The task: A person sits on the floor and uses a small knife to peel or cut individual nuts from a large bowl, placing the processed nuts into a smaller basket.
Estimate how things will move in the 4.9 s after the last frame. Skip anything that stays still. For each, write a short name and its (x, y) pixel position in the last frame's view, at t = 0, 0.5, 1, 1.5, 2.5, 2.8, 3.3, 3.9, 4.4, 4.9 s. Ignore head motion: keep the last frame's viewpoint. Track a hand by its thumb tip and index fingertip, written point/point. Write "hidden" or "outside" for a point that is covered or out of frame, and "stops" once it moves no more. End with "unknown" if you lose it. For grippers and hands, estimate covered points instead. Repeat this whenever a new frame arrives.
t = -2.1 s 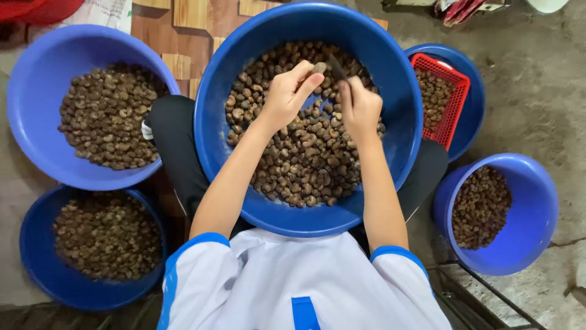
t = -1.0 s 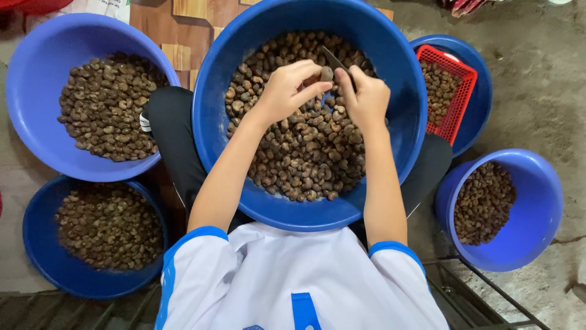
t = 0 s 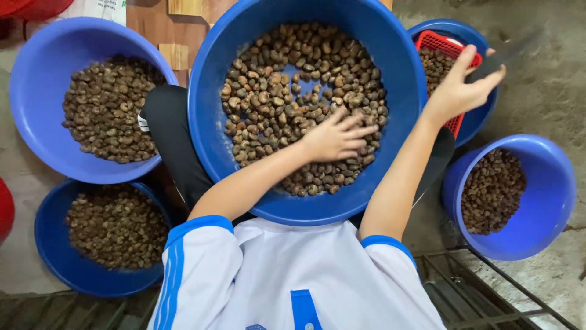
small dark knife: (496, 60) (471, 47) (391, 45) (379, 44) (359, 46) (349, 52) (357, 60) (338, 52) (334, 53) (356, 50)
brown cashew nut: hidden hidden hidden hidden (329, 74) (328, 70) (333, 76) (310, 47) (310, 47) (331, 69)
left hand: (358, 154)/(362, 139) (312, 100)/(310, 93) (313, 79)/(308, 82) (270, 60)/(274, 40) (334, 84)/(329, 65) (333, 81)/(323, 66) (327, 72)/(328, 94) (305, 43)/(310, 76) (304, 52)/(309, 74) (329, 77)/(331, 60)
right hand: (474, 47)/(493, 53) (456, 41)/(456, 45) (382, 50)/(390, 51) (370, 52)/(379, 52) (343, 66)/(341, 65) (336, 67)/(329, 72) (338, 72)/(339, 72) (344, 61)/(345, 78) (339, 62)/(343, 82) (340, 61)/(337, 67)

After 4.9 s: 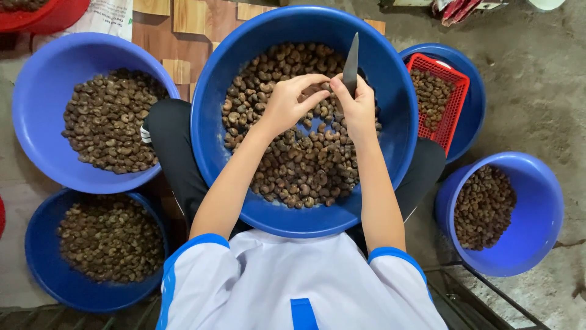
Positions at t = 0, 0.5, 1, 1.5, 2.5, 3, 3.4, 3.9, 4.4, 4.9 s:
small dark knife: (351, 70) (325, 80) (341, 66) (334, 72) (461, 83) (332, 65) (336, 61) (329, 62) (328, 64) (344, 63)
brown cashew nut: (328, 86) (312, 62) (321, 84) (318, 78) hidden hidden hidden hidden hidden hidden
brown cashew nut: hidden hidden hidden hidden hidden hidden (323, 73) (315, 62) (305, 51) (324, 84)
left hand: (325, 94)/(327, 79) (308, 75)/(307, 61) (315, 88)/(318, 77) (321, 85)/(322, 86) (305, 98)/(316, 80) (318, 87)/(327, 47) (321, 81)/(322, 70) (315, 71)/(315, 77) (305, 60)/(308, 71) (324, 92)/(321, 78)
right hand: (336, 79)/(333, 84) (328, 87)/(335, 92) (339, 79)/(332, 93) (336, 84)/(326, 93) (447, 64)/(462, 72) (318, 77)/(324, 75) (326, 68)/(322, 78) (332, 71)/(322, 81) (327, 76)/(332, 78) (330, 74)/(329, 84)

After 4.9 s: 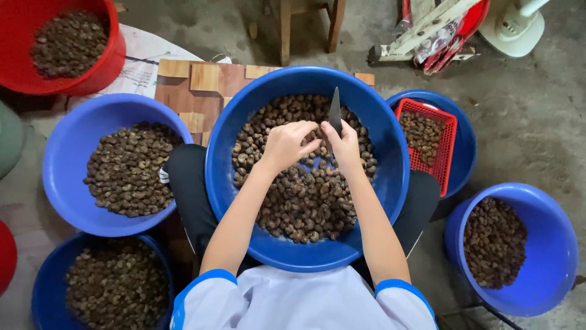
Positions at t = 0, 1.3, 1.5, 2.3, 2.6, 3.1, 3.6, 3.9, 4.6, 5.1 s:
small dark knife: (335, 114) (338, 112) (323, 120) (329, 111) (455, 128) (340, 113) (323, 121) (330, 119) (323, 117) (321, 124)
brown cashew nut: hidden hidden hidden hidden hidden (306, 130) (309, 124) (316, 122) (308, 117) (314, 126)
left hand: (319, 138)/(316, 126) (319, 130)/(319, 128) (311, 130)/(305, 130) (325, 137)/(321, 140) (281, 132)/(270, 117) (308, 138)/(305, 129) (308, 122)/(309, 120) (314, 124)/(319, 118) (306, 122)/(309, 126) (313, 131)/(312, 133)
right hand: (324, 123)/(324, 131) (335, 122)/(327, 130) (327, 129)/(338, 129) (318, 120)/(319, 124) (442, 104)/(459, 116) (329, 117)/(335, 117) (310, 130)/(313, 127) (315, 126)/(318, 124) (326, 125)/(334, 135) (320, 129)/(325, 137)

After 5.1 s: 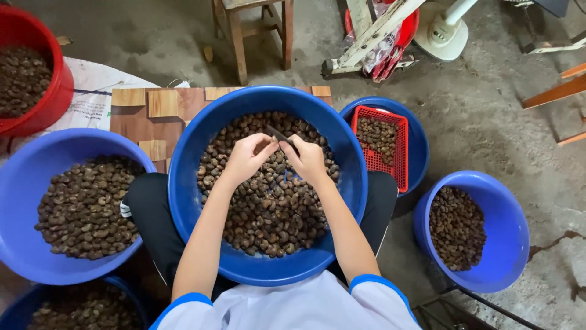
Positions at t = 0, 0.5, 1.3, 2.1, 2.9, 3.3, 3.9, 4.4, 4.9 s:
small dark knife: (281, 138) (288, 133) (277, 133) (285, 130) (308, 124) (396, 124) (306, 133) (295, 133) (294, 133)
brown cashew nut: (275, 140) (275, 146) (261, 129) (275, 138) hidden hidden hidden hidden hidden
left hand: (275, 145)/(274, 147) (276, 154)/(276, 142) (263, 134)/(262, 126) (278, 144)/(279, 140) (287, 152)/(285, 148) (290, 175)/(270, 154) (278, 161)/(273, 154) (283, 141)/(284, 142) (280, 138)/(285, 138)
right hand: (281, 142)/(287, 150) (281, 143)/(280, 145) (280, 142)/(290, 148) (282, 140)/(272, 142) (293, 138)/(297, 137) (381, 116)/(392, 116) (304, 144)/(313, 136) (285, 147)/(291, 139) (289, 140)/(289, 140)

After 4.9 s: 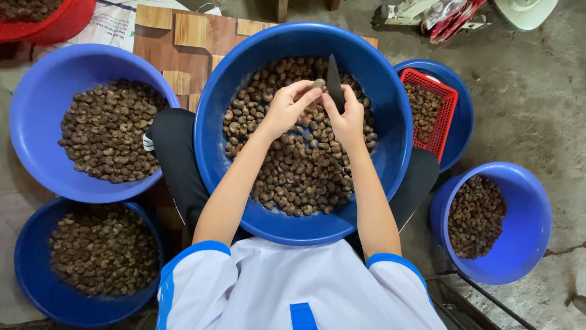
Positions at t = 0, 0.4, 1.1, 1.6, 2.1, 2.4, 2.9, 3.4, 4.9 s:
small dark knife: (334, 86) (318, 89) (314, 89) (315, 87) (328, 84) (327, 91) stops
brown cashew nut: (320, 84) (310, 78) (301, 82) (303, 82) (313, 86) (306, 82) (302, 80) (310, 90) (305, 84)
left hand: (318, 91)/(323, 91) (304, 80)/(310, 94) (302, 86)/(303, 97) (303, 86)/(306, 95) (310, 89)/(313, 100) (302, 83)/(306, 97) (298, 84)/(302, 94) (311, 93)/(306, 101) (304, 89)/(304, 83)
right hand: (328, 94)/(327, 94) (320, 100)/(320, 99) (317, 98)/(319, 106) (315, 100)/(320, 105) (334, 92)/(331, 104) (332, 97)/(330, 105) (331, 97)/(333, 106) (329, 96)/(329, 111) (331, 100)/(335, 111)

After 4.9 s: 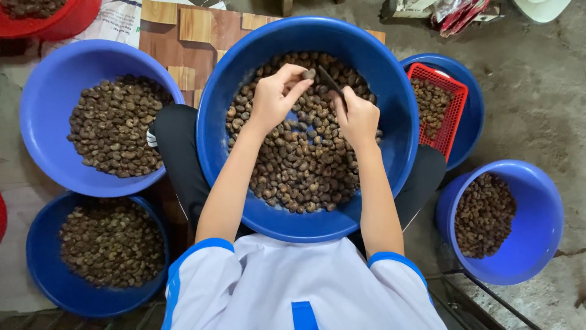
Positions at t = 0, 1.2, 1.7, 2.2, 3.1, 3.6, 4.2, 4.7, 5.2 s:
small dark knife: (332, 84) (332, 86) (357, 75) (446, 85) (325, 83) (335, 75) (328, 87) (326, 88) (337, 80)
left hand: (308, 80)/(309, 73) (315, 85)/(320, 90) (335, 111)/(335, 106) (318, 128)/(324, 118) (307, 86)/(315, 79) (310, 82)/(311, 80) (313, 85)/(310, 77) (309, 86)/(306, 77) (316, 97)/(315, 91)
right hand: (336, 91)/(340, 103) (332, 92)/(338, 97) (339, 94)/(343, 92) (430, 78)/(441, 81) (315, 93)/(317, 87) (337, 88)/(330, 89) (332, 94)/(335, 100) (333, 95)/(336, 105) (340, 90)/(335, 102)

